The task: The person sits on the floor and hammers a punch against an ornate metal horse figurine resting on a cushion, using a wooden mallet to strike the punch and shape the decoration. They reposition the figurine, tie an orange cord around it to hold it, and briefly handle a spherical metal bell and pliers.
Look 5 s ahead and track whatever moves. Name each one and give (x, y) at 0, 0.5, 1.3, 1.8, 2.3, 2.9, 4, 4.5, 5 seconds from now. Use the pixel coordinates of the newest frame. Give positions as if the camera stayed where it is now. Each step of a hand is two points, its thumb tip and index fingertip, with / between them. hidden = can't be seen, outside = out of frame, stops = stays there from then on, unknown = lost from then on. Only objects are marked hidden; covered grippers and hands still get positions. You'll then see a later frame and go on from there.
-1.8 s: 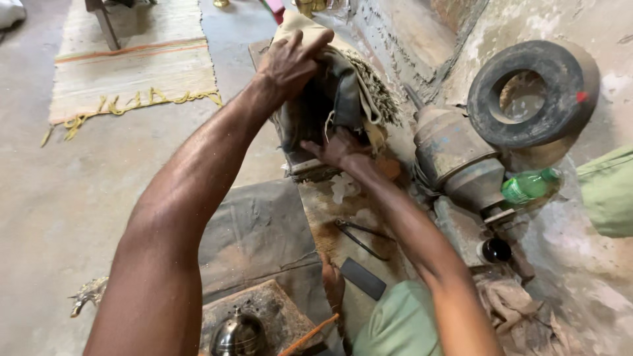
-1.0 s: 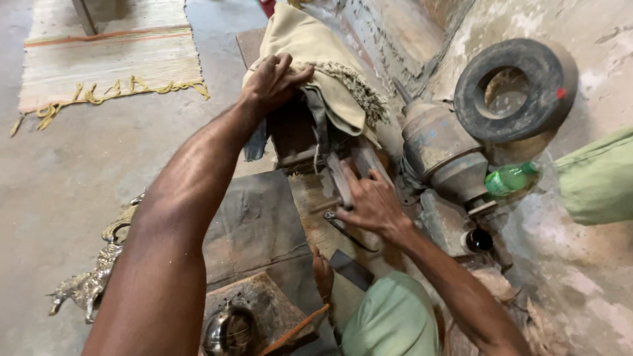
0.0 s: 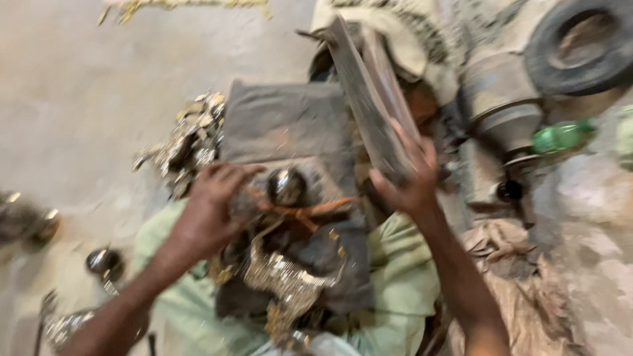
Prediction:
ornate metal horse figurine on a ball: (287, 277) (291, 283) (274, 293) (278, 288) (288, 269) (301, 267) (308, 288) (317, 282) (317, 274)
wooden two-bar clamp frame: (371, 104) (335, 97) (335, 97) (335, 97) (335, 97) (335, 97) (282, 159) (320, 150) (318, 146)
flat worn rectangular block: (297, 186) (305, 193) (309, 184) (508, 116) (449, 117) hidden (423, 126) stops
orange cord: (297, 212) (297, 212) (265, 261) (278, 247) (299, 236) (309, 233) (303, 251) (307, 239) (312, 231)
left hand: (262, 208)/(261, 167) (283, 223)/(270, 166) (250, 237)/(229, 218) (261, 228)/(241, 214) (278, 224)/(253, 203) (288, 228)/(265, 209) (305, 245)/(271, 213) (321, 234)/(283, 197) (318, 223)/(285, 189)
right hand: (373, 172)/(396, 124) (346, 177)/(339, 157) (292, 223)/(271, 164) (461, 143)/(545, 93) (425, 119)/(453, 66) (394, 73)/(396, 67) (314, 200)/(293, 189) (316, 160)/(306, 143) (360, 230)/(347, 217)

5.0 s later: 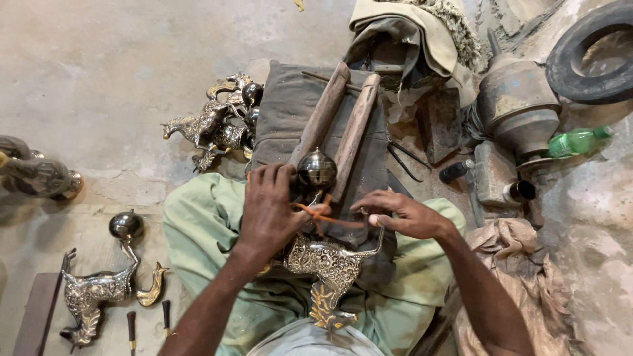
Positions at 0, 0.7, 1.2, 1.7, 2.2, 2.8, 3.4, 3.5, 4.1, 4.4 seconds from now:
orange cord: (321, 215) (316, 191) (320, 192) (320, 192) (329, 180) stops
small dark punch with brass tip: (132, 332) (132, 332) (132, 332) (132, 332) (132, 332) (132, 332) (129, 318) (129, 316) (311, 132) (359, 131)
wooden stick mallet: (440, 321) hidden hidden hidden hidden hidden (502, 261) (514, 275) (457, 229) (446, 210)
left hand: (326, 211)/(292, 171) (259, 147)/(246, 146) (259, 171)/(246, 149) (244, 198)/(238, 186) (210, 216)/(201, 200) (210, 322)/(191, 298) (185, 294)/(170, 302) (177, 298)/(171, 302) (312, 152)/(317, 134) (351, 160)/(356, 124)
right hand: (370, 223)/(356, 208) (389, 162)/(388, 159) (359, 148)/(363, 157) (353, 136)/(358, 145) (375, 172)/(374, 149) (471, 190)/(477, 188) (480, 229)/(484, 232) (515, 224)/(520, 227) (419, 250)/(427, 251) (422, 248)/(440, 240)

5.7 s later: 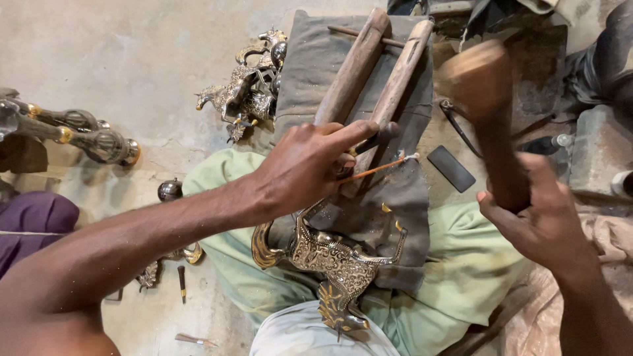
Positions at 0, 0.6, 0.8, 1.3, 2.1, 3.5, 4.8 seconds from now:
small dark punch with brass tip: (374, 140) (372, 151) (387, 165) (387, 179) (388, 162) (315, 139) (366, 185)
wooden stick mallet: (493, 124) (504, 184) (475, 204) (474, 223) (533, 183) (437, 112) (490, 245)
left hand: (345, 168)/(379, 124) (353, 161)/(395, 143) (360, 164)/(401, 154) (361, 173)/(399, 166) (357, 163)/(401, 150) (329, 150)/(324, 114) (349, 173)/(383, 171)
right hand: (479, 198)/(503, 161) (456, 229)/(484, 208) (441, 239)/(469, 223) (442, 230)/(469, 227) (460, 208)/(484, 195) (536, 160)/(529, 90) (461, 235)/(497, 231)

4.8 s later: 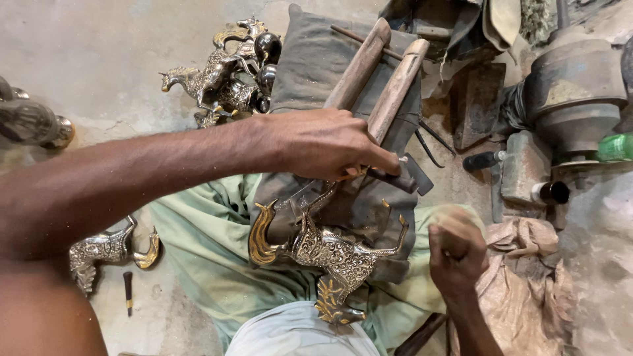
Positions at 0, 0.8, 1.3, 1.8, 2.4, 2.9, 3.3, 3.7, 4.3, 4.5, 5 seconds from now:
small dark punch with brass tip: (390, 178) (393, 156) (349, 120) (316, 127) (358, 125) (377, 147) (376, 174) (362, 143) (371, 136) (358, 122) (308, 126)
wooden stick mallet: (455, 235) (548, 176) (439, 99) (408, 46) (547, 76) (478, 175) (484, 223) (481, 198) (558, 116) (563, 69) (399, 83)
left hand: (357, 169)/(389, 169) (353, 153)/(390, 146) (324, 137)/(352, 98) (333, 147)/(317, 123) (317, 144)/(360, 104) (350, 167)/(386, 135) (339, 166)/(383, 163) (338, 158)/(387, 142) (336, 148)/(382, 123) (332, 141)/(365, 112) (317, 143)/(313, 115)
right hand: (432, 229)/(461, 224) (462, 195)/(492, 183) (516, 146)/(522, 94) (511, 89)/(488, 31) (506, 156)/(549, 113) (479, 211)/(515, 182) (462, 232)/(505, 222) (477, 220)/(513, 206) (518, 176)/(547, 153) (532, 153)/(572, 108) (511, 90)/(477, 27)

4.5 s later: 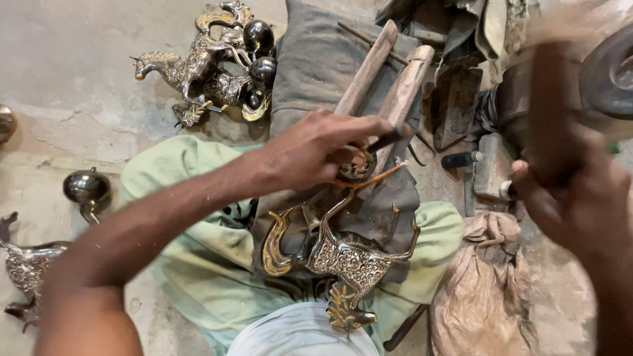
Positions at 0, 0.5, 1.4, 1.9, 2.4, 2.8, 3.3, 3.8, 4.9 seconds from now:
small dark punch with brass tip: (386, 140) (335, 140) (389, 182) (371, 166) (371, 143) (357, 129) (308, 132) (243, 146) (361, 131)
wooden stick mallet: (552, 104) (428, 109) (481, 211) (467, 204) (592, 153) (489, 91) (391, 62) (420, 213) (334, 312)
left hand: (357, 155)/(396, 133) (342, 156)/(341, 130) (350, 188)/(394, 177) (346, 172)/(382, 174) (343, 154)/(384, 136) (335, 150)/(359, 120) (325, 154)/(316, 131) (267, 170)/(250, 139) (388, 170)/(376, 134)
right hand: (522, 170)/(557, 137) (525, 126)/(505, 73) (489, 213)/(516, 205) (508, 211)/(530, 205) (518, 178)/(548, 153) (520, 159)/(521, 111) (510, 89)/(478, 49) (438, 271)/(430, 249) outside/(325, 327)

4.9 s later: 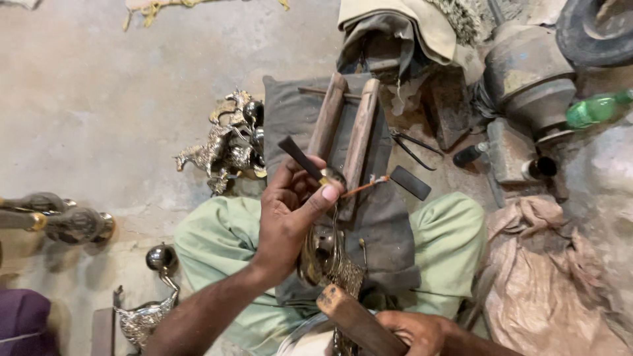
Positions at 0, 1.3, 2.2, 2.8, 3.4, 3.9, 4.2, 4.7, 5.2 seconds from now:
small dark punch with brass tip: (305, 163) (320, 151) (337, 164) (334, 150) (329, 156) (308, 153) (299, 157) (297, 154) (258, 202)
wooden stick mallet: (361, 324) (396, 133) (422, 164) (425, 153) (396, 127) (349, 95) (314, 82) (340, 103) (357, 266)
left hand: (333, 187)/(321, 161) (326, 168)/(331, 139) (329, 179)/(338, 167) (332, 167)/(341, 138) (331, 169)/(337, 146) (322, 168)/(314, 138) (320, 164)/(307, 141) (322, 162)/(309, 140) (274, 206)/(261, 185)
right hand: outside/(358, 341) (437, 156)/(429, 115) (479, 184)/(461, 144) (467, 172)/(457, 128) (458, 136)/(437, 96) (415, 95)/(389, 73) (370, 78)/(357, 72) (390, 105)/(366, 86) (392, 320)/(380, 290)

